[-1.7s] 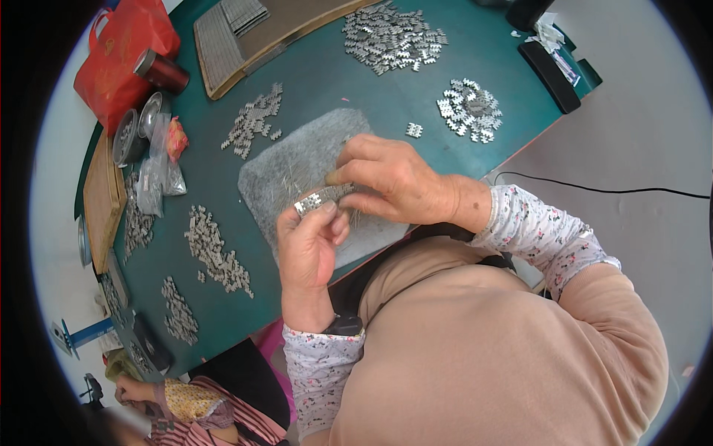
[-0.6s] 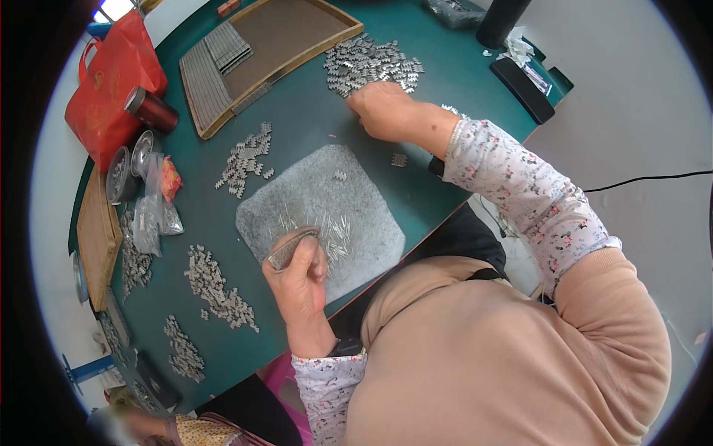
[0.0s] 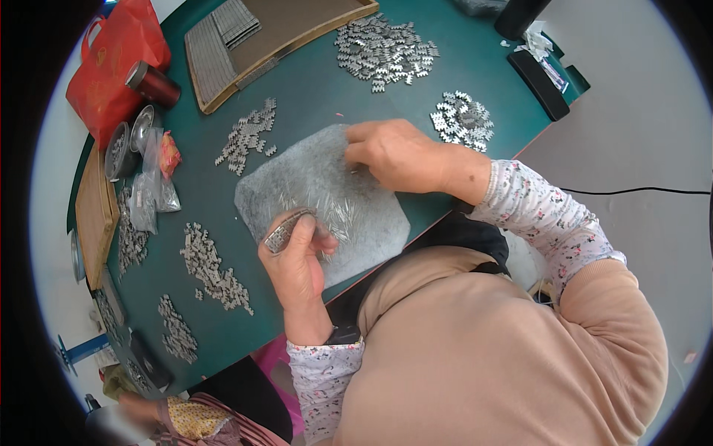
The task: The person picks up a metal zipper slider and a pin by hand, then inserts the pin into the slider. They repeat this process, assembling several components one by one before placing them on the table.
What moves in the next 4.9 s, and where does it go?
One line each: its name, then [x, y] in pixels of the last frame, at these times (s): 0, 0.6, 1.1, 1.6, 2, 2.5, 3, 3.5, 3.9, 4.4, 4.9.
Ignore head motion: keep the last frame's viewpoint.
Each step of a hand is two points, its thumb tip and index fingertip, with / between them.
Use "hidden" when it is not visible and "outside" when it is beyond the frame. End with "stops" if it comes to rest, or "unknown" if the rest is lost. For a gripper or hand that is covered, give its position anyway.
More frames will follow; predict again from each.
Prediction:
metal link watch band: [284, 226] [288, 218] [295, 219] [273, 234] [274, 233] [295, 222] [304, 223] [301, 214] [309, 208] [321, 206] [329, 202]
small metal link: [353, 167] [339, 185] [325, 203] hidden hidden hidden hidden hidden hidden hidden hidden
left hand: [306, 216]/[309, 210] [313, 211]/[313, 204] [317, 211]/[316, 203] [294, 227]/[296, 220] [297, 223]/[298, 217] [316, 213]/[319, 206] [323, 217]/[323, 210] [325, 208]/[329, 200] [323, 202]/[326, 194] [338, 197]/[338, 189] [308, 191]/[340, 191]
right hand: [367, 163]/[359, 158] [350, 190]/[342, 176] [338, 205]/[333, 194] [317, 187]/[312, 181] [319, 185]/[313, 179] [334, 201]/[321, 200] [338, 206]/[328, 202] [344, 221]/[335, 198] [350, 209]/[342, 187] [361, 209]/[353, 184] [430, 127]/[427, 120]

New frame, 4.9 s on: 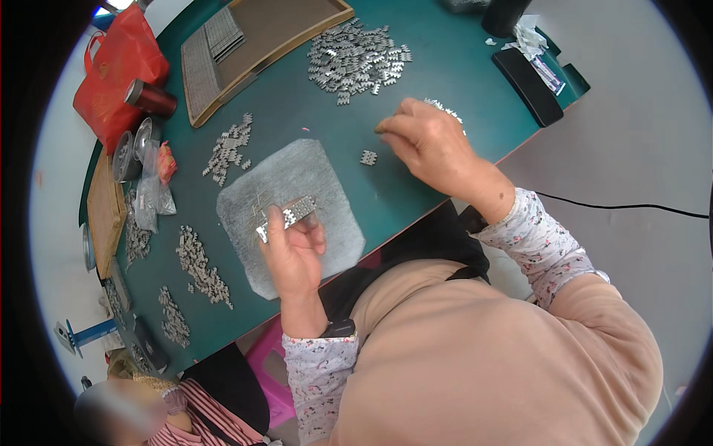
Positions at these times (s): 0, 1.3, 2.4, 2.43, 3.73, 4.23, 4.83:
metal link watch band: [289, 215] [253, 232] [272, 223] [273, 222] [257, 238] [254, 246] [268, 234]
left hand: [268, 206]/[300, 204] [276, 214]/[281, 210] [245, 222]/[280, 211] [246, 221]/[280, 210] [277, 227]/[279, 219] [276, 231]/[276, 226] [293, 225]/[290, 216]
right hand: [388, 139]/[385, 132] [414, 128]/[411, 125] [404, 135]/[401, 132] [405, 135]/[402, 132] [381, 147]/[384, 137] [379, 140]/[378, 130] [314, 219]/[307, 206]

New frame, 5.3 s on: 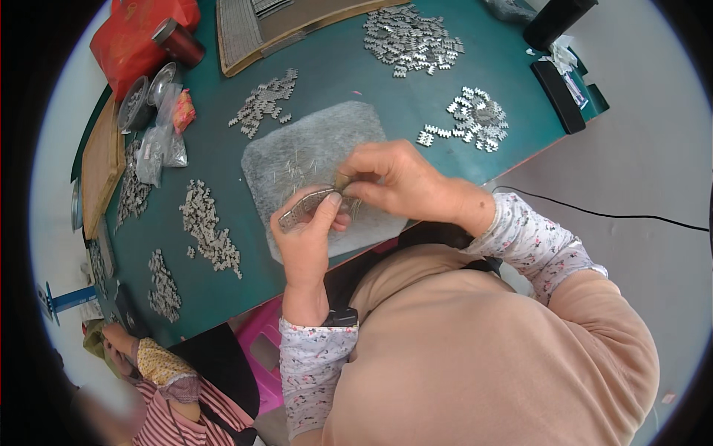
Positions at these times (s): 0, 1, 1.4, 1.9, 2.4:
metal link watch band: [305, 204] [275, 217] [280, 214] [293, 204] [296, 202]
left hand: [335, 195]/[331, 188] [300, 204]/[303, 197] [307, 200]/[308, 194] [323, 194]/[326, 187] [324, 194]/[329, 186]
right hand: [354, 189]/[345, 180] [324, 169]/[319, 164] [337, 163]/[325, 154] [329, 178]/[329, 176] [328, 181]/[327, 178]

